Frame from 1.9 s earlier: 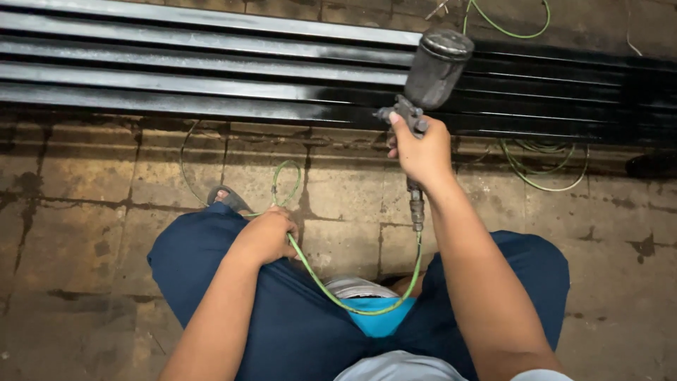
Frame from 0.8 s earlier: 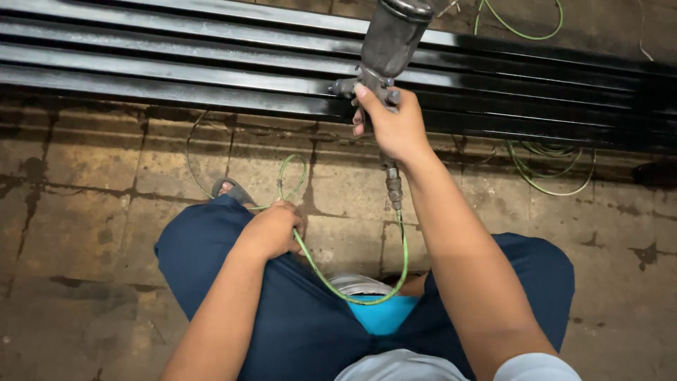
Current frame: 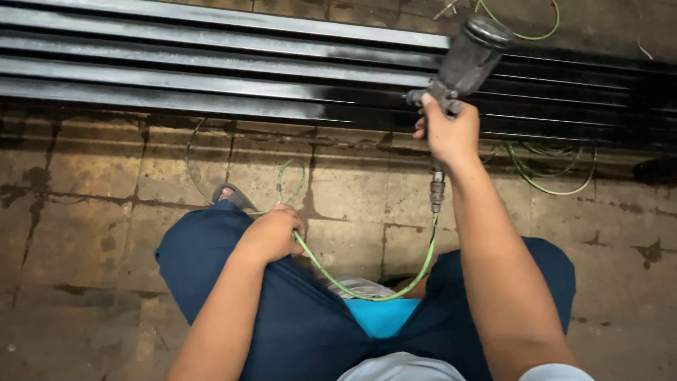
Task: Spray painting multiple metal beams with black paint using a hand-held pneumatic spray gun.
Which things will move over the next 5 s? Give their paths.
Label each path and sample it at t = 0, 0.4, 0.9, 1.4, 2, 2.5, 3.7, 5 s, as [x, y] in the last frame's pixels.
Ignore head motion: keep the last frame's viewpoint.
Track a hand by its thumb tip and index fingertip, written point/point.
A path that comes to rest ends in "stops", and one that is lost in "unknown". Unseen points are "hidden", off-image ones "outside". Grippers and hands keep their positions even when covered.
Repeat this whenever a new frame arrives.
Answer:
gray pneumatic spray gun: [445, 93] [488, 97] [538, 92] [502, 94] [461, 87] [419, 79] [391, 74] [470, 91]
green air hose: [362, 296] [378, 287] [387, 270] [379, 280] [372, 287] [362, 291] [356, 295] [374, 287]
right hand: [424, 98]/[422, 112] [467, 99]/[468, 113] [520, 95]/[507, 110] [483, 98]/[475, 114] [446, 89]/[438, 107] [400, 85]/[398, 102] [374, 83]/[373, 98] [454, 96]/[446, 112]

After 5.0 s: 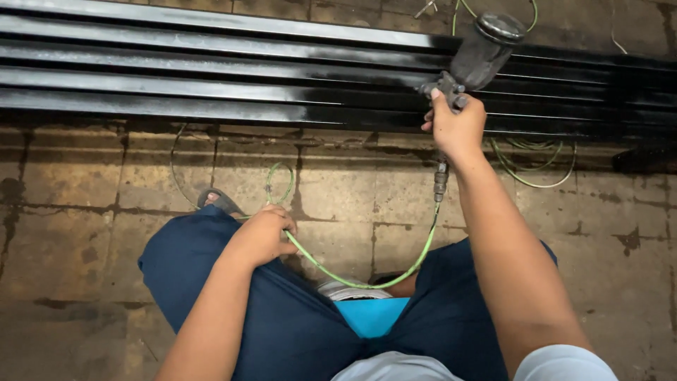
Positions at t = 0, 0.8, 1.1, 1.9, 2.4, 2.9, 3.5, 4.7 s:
gray pneumatic spray gun: [453, 87] [504, 96] [514, 94] [475, 85] [451, 83] [416, 73] [382, 65] [417, 68]
green air hose: [364, 286] [374, 274] [377, 270] [372, 279] [367, 283] [360, 286] [351, 286] [357, 283]
right hand: [437, 93]/[430, 109] [487, 100]/[482, 113] [497, 98]/[490, 111] [457, 91]/[454, 105] [434, 87]/[431, 102] [399, 80]/[399, 95] [365, 73]/[371, 92] [402, 74]/[400, 89]

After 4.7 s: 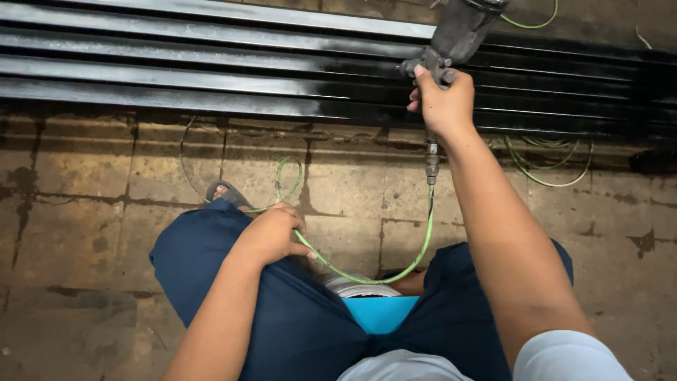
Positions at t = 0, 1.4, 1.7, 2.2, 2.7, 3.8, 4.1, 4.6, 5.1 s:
gray pneumatic spray gun: [436, 61] [537, 79] [551, 83] [508, 79] [474, 70] [403, 54] [411, 66] [475, 88] [527, 80]
green air hose: [367, 282] [391, 261] [394, 260] [387, 269] [383, 272] [368, 278] [368, 282] [377, 280] [386, 267]
left hand: [311, 257]/[303, 235] [322, 245]/[310, 230] [324, 241]/[312, 229] [318, 244]/[308, 231] [316, 250]/[307, 232] [313, 254]/[305, 235] [313, 255]/[305, 235] [314, 251]/[305, 234] [322, 245]/[311, 228]
right hand: [420, 68]/[417, 83] [518, 80]/[511, 93] [532, 83]/[522, 96] [491, 84]/[482, 99] [456, 75]/[453, 93] [384, 60]/[378, 70] [394, 72]/[394, 90] [456, 91]/[452, 103] [515, 84]/[530, 84]

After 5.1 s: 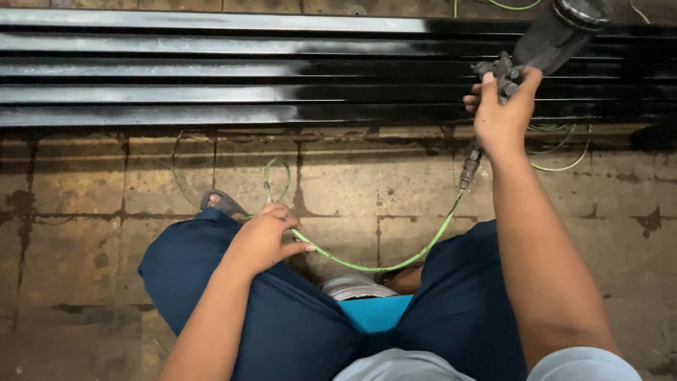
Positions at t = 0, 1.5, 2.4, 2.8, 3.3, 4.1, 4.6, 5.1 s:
gray pneumatic spray gun: [506, 69] [479, 59] [427, 55] [404, 50] [377, 50] [362, 51] [391, 54] [426, 58]
green air hose: [374, 269] [372, 267] [362, 274] [353, 275] [349, 278] [346, 282] [348, 282] [356, 278]
left hand: [310, 250]/[299, 234] [303, 251]/[300, 241] [297, 255]/[292, 249] [292, 255]/[292, 247] [285, 256]/[293, 248] [284, 257]/[292, 248] [284, 258]/[291, 249] [291, 257]/[295, 244]
right hand: [493, 74]/[509, 72] [467, 64]/[470, 36] [415, 59]/[416, 33] [393, 56]/[389, 30] [368, 54]/[362, 28] [352, 58]/[346, 30] [380, 59]/[377, 32] [414, 62]/[416, 35]

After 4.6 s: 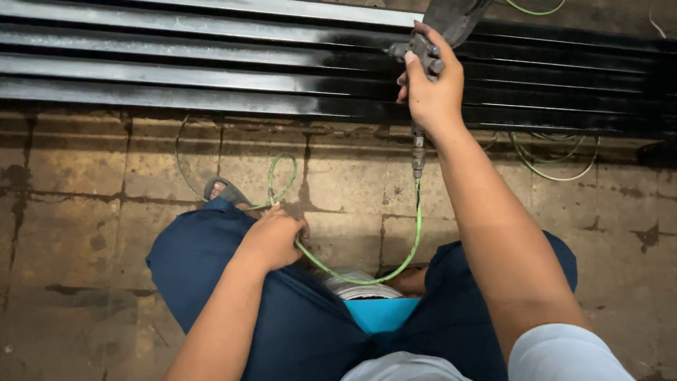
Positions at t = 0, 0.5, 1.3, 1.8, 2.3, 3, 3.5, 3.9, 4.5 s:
gray pneumatic spray gun: [425, 50] [458, 56] [560, 62] [550, 59] [507, 49] [463, 35] [429, 27] [409, 17] [416, 20]
green air hose: [362, 282] [369, 277] [393, 256] [399, 264] [395, 269] [385, 274] [377, 276] stops
left hand: [295, 251]/[301, 242] [301, 251]/[305, 238] [320, 247]/[314, 231] [325, 248]/[320, 236] [322, 251]/[316, 241] [320, 255]/[313, 242] stops
right hand: [412, 54]/[412, 25] [446, 60]/[450, 32] [547, 64]/[565, 35] [535, 58]/[545, 32] [496, 51]/[500, 23] [450, 37]/[453, 10] [415, 30]/outside [394, 21]/outside [401, 25]/outside

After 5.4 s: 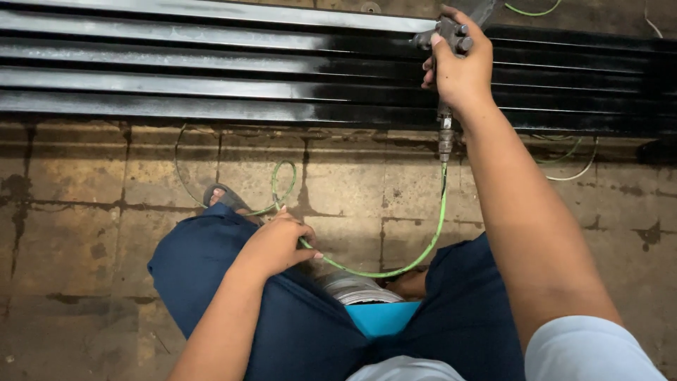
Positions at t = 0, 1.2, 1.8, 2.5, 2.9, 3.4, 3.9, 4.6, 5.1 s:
gray pneumatic spray gun: [452, 35] [541, 47] [508, 53] [431, 30] [412, 21] [417, 31] [386, 21] [453, 31] [520, 36]
green air hose: [383, 275] [406, 266] [404, 281] [385, 287] [373, 288] [370, 274] [367, 266] [382, 255] [396, 257]
left hand: [319, 258]/[311, 246] [331, 264]/[325, 246] [331, 262]/[324, 248] [329, 252]/[310, 248] [324, 243]/[309, 240] [310, 242]/[289, 250] [330, 217]/[312, 223] [341, 208]/[322, 215] [349, 214]/[330, 216]
right hand: [439, 37]/[438, 12] [532, 47]/[541, 20] [495, 54]/[499, 25] [415, 34]/[418, 2] [397, 17]/outside [402, 34]/[404, 7] [372, 23]/outside [440, 35]/[443, 7] [505, 34]/[514, 13]

